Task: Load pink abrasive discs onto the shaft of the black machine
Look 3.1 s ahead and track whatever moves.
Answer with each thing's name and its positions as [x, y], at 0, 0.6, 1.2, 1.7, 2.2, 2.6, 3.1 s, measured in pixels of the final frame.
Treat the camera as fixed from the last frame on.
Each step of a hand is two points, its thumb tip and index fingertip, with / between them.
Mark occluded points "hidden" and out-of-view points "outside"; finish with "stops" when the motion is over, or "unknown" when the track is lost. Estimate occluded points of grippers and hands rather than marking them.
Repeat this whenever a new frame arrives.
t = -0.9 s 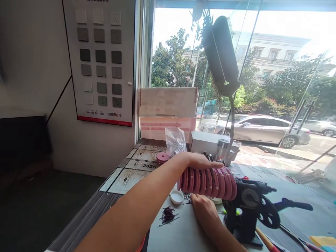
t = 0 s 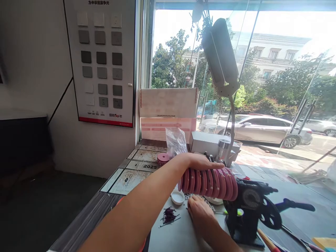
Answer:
left hand: [227, 167]/[210, 169] [227, 167]/[211, 169] [224, 163]/[210, 166] [208, 164]/[210, 168] stops
right hand: [192, 207]/[186, 211] [198, 203]/[195, 207] [218, 192]/[220, 200] [207, 174]/[209, 182] [206, 181]/[207, 188] [205, 182]/[210, 192] [205, 184]/[208, 192]

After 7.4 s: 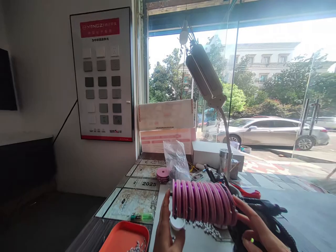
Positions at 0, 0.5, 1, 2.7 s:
left hand: [180, 224]/[167, 193] [178, 222]/[165, 192] [172, 219]/[164, 194] [175, 222]/[166, 194]

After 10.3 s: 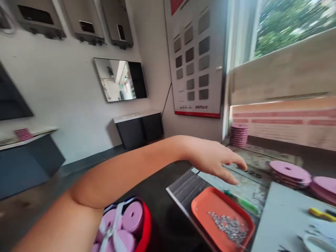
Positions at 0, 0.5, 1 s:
white knotted strap: [113, 230] [97, 249] [108, 246]
left hand: [241, 187]/[247, 172] [87, 240]/[102, 237] outside/[103, 250]

